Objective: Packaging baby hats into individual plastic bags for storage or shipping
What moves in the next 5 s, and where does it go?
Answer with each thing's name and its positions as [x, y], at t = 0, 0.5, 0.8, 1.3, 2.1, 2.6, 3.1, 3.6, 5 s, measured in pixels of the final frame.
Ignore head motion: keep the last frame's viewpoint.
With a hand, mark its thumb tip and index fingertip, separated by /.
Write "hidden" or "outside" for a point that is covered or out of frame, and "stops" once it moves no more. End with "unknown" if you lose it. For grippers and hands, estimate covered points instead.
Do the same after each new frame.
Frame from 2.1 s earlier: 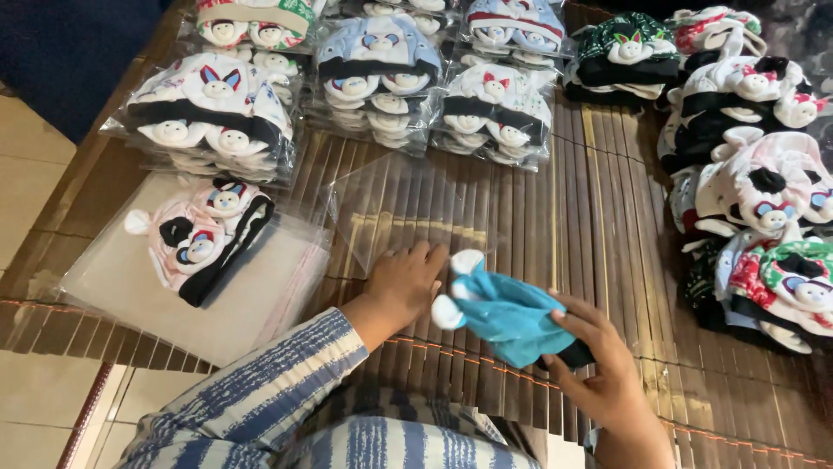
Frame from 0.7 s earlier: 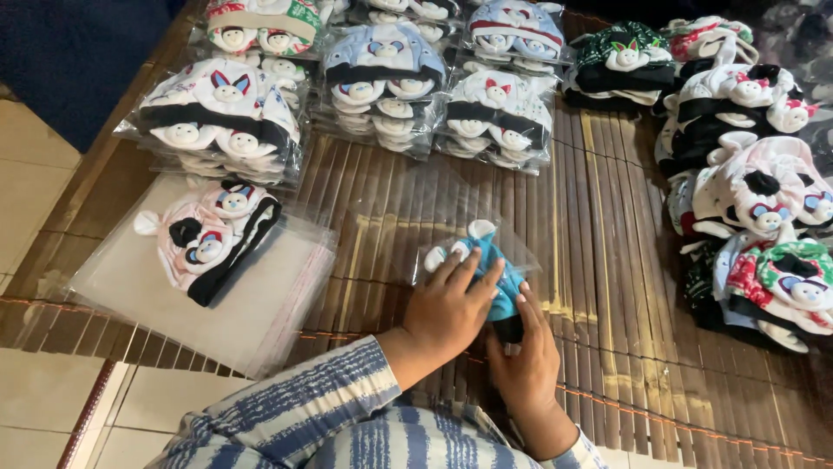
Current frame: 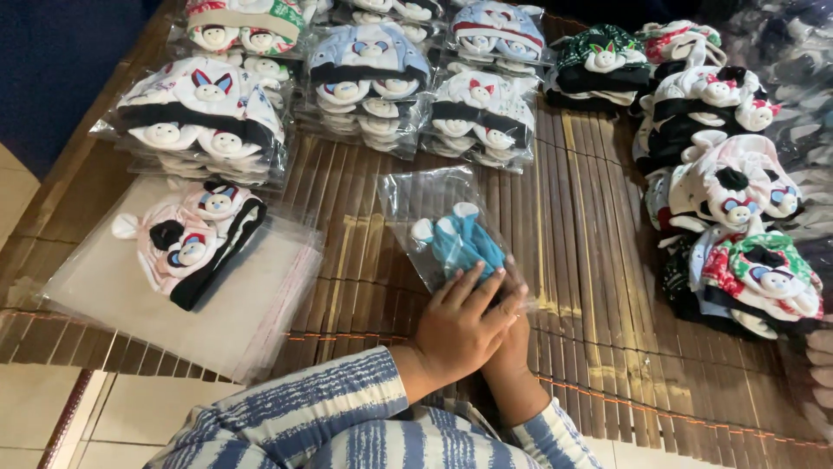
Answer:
teal and white baby hat set: [463, 254] [459, 257] [464, 260] [471, 261] [461, 237] [453, 225] [453, 231] [451, 229] [528, 170]
clear plastic bag: [446, 234] [444, 238] [458, 241] [467, 241] [461, 229] [454, 224] [454, 226] [452, 225] [538, 166]
left hand: [514, 313]/[527, 286] [492, 319]/[501, 278] [491, 319]/[504, 280] [494, 320]/[511, 287] [437, 296]/[448, 259] [425, 292]/[435, 257] [420, 288]/[421, 243] [416, 282]/[416, 235] [485, 144]/[491, 123]
right hand: [482, 298]/[497, 264] [472, 326]/[483, 285] [491, 322]/[492, 296] [479, 340]/[480, 308] [436, 312]/[443, 263] [429, 281]/[439, 236] [514, 314]/[516, 295] [493, 276]/[501, 228] [606, 184]/[604, 151]

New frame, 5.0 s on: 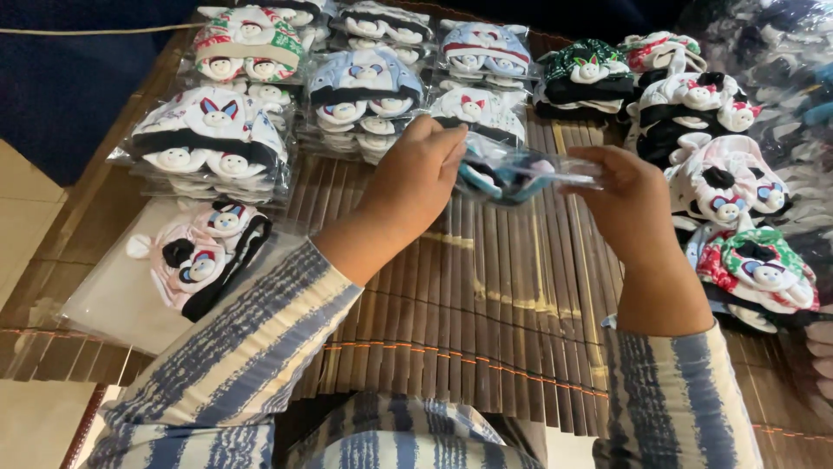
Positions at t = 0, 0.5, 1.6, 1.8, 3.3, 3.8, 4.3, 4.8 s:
teal and white baby hat set: [501, 179] [472, 238] [465, 279] [458, 276] [451, 260] [448, 263] [453, 276] [443, 278]
clear plastic bag: [510, 175] [476, 255] [484, 291] [484, 289] [468, 265] [464, 265] [468, 280] [458, 279]
left hand: [459, 156]/[464, 137] [449, 313]/[458, 287] [470, 238]/[440, 220] [447, 193]/[435, 200] [410, 213]/[404, 199] [409, 218]/[402, 203] [412, 218]/[413, 211] [420, 208]/[416, 216]
right hand: [574, 189]/[570, 158] [536, 299]/[531, 271] [563, 319]/[585, 301] [584, 306]/[577, 303] [510, 279]/[505, 272] [481, 271]/[492, 276] [481, 287]/[493, 301] [478, 267]/[490, 267]

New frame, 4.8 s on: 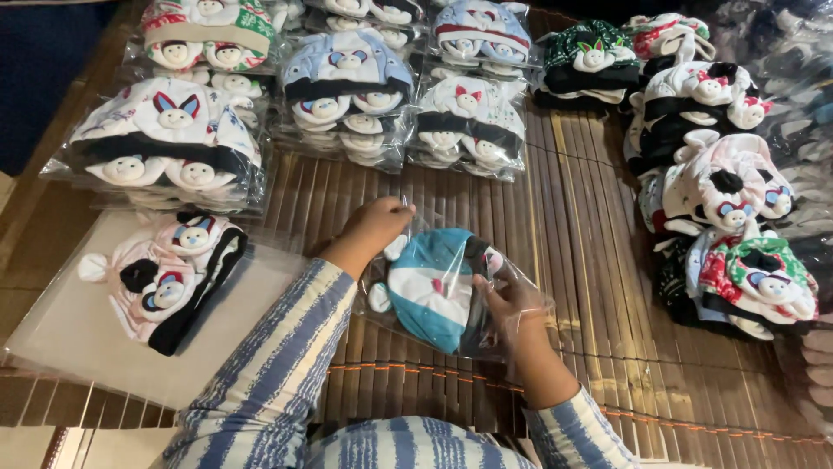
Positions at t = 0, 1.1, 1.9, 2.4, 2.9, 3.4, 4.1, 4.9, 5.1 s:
teal and white baby hat set: [435, 287] [430, 286] [424, 285] [424, 276] [418, 260] [418, 251] stops
clear plastic bag: [452, 288] [447, 288] [442, 293] [438, 288] [432, 274] stops
left hand: [409, 212]/[404, 218] [405, 194]/[396, 204] [404, 287]/[373, 235] [401, 279]/[374, 232] [441, 354]/[456, 306] [456, 385]/[472, 326] [456, 371]/[467, 320] [399, 261]/[399, 223] [410, 272]/[401, 225]
right hand: [473, 276]/[485, 273] [474, 276]/[479, 279] [448, 340]/[430, 307] [441, 321]/[412, 296] [425, 323]/[413, 285] [408, 308]/[394, 269] [406, 300]/[398, 263] [421, 321]/[427, 313] [434, 332]/[434, 321]

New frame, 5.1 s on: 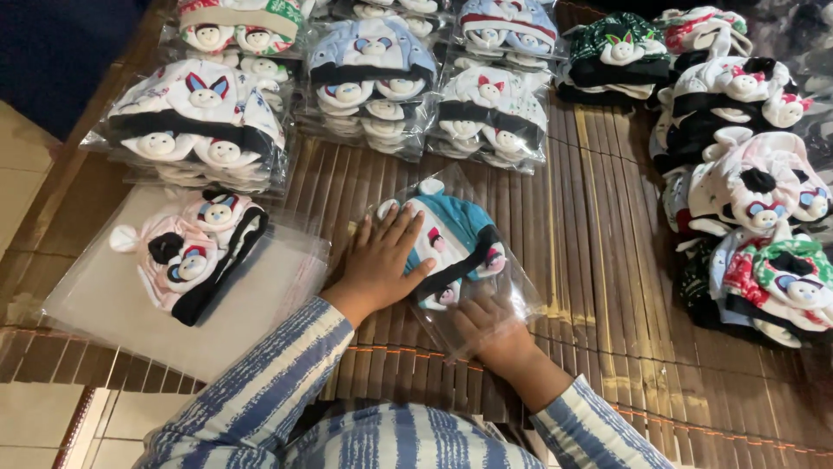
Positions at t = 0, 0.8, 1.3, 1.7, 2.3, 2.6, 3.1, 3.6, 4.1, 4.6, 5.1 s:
teal and white baby hat set: [442, 244] [450, 256] [451, 260] [452, 258] [462, 249] [460, 251] stops
clear plastic bag: [452, 262] [451, 280] [448, 282] [452, 281] [463, 270] [460, 272] [456, 267] stops
left hand: [431, 262]/[424, 215] [458, 268]/[461, 220] [453, 275]/[447, 221] [451, 272]/[450, 220] [398, 271]/[387, 271] [396, 292]/[394, 296] [389, 289]/[388, 289] [393, 298]/[391, 295] [394, 294]/[389, 291] stops
right hand: [453, 323]/[452, 312] [461, 263]/[461, 228] [460, 268]/[464, 229] [459, 263]/[466, 227] [539, 286]/[537, 277] [527, 305]/[526, 300] [520, 311]/[520, 308] [516, 313]/[517, 311] [511, 314]/[511, 313] [508, 316]/[507, 315] [505, 315]/[503, 313]

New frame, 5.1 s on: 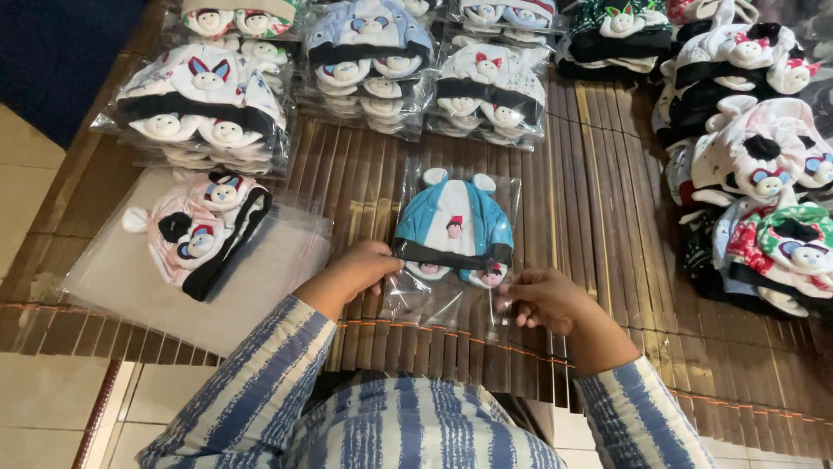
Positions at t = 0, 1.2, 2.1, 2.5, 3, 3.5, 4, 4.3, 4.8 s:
teal and white baby hat set: [454, 228] [459, 225] [475, 224] [474, 226] [474, 226] [478, 228] stops
clear plastic bag: [453, 245] [459, 240] [478, 223] [477, 224] [476, 225] [480, 227] stops
left hand: [399, 268]/[396, 270] [394, 258]/[400, 255] [395, 282]/[418, 268] [400, 264]/[409, 242] [406, 247]/[400, 224] [413, 237]/[410, 210] [481, 211]/[490, 168] [483, 212]/[490, 171] [480, 212]/[481, 182]
right hand: [505, 288]/[504, 287] [521, 282]/[519, 280] [528, 295]/[531, 287] [531, 285]/[532, 284] [531, 283]/[534, 281] [535, 278]/[543, 278] [486, 209]/[495, 177] [484, 208]/[490, 176] [484, 211]/[487, 184]

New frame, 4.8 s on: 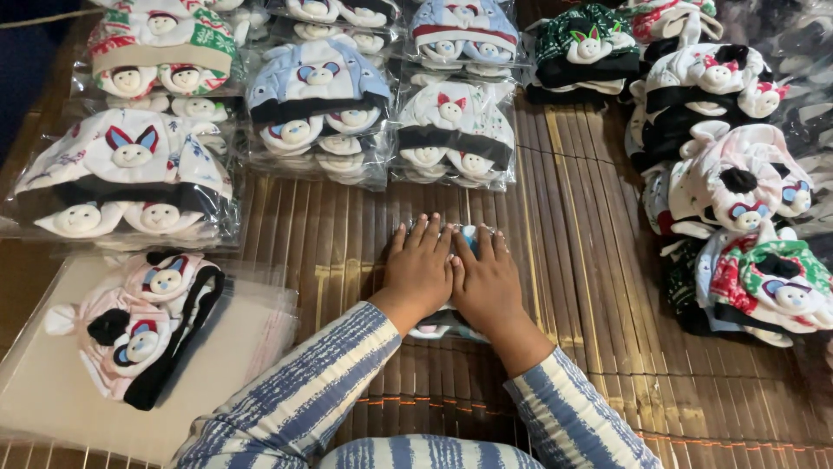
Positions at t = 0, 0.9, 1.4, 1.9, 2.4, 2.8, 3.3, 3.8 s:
left hand: [450, 260]/[449, 227] [446, 260]/[447, 223] [446, 260]/[447, 223] [446, 261]/[447, 222] [446, 254]/[443, 214] [431, 237]/[430, 204] [441, 277]/[439, 240] [372, 306]/[366, 302]
right hand: [454, 261]/[454, 230] [453, 262]/[454, 228] [453, 262]/[454, 228] [453, 262]/[455, 228] [457, 257]/[464, 227] [491, 244]/[490, 217] [442, 299]/[443, 258] [445, 348]/[439, 284]

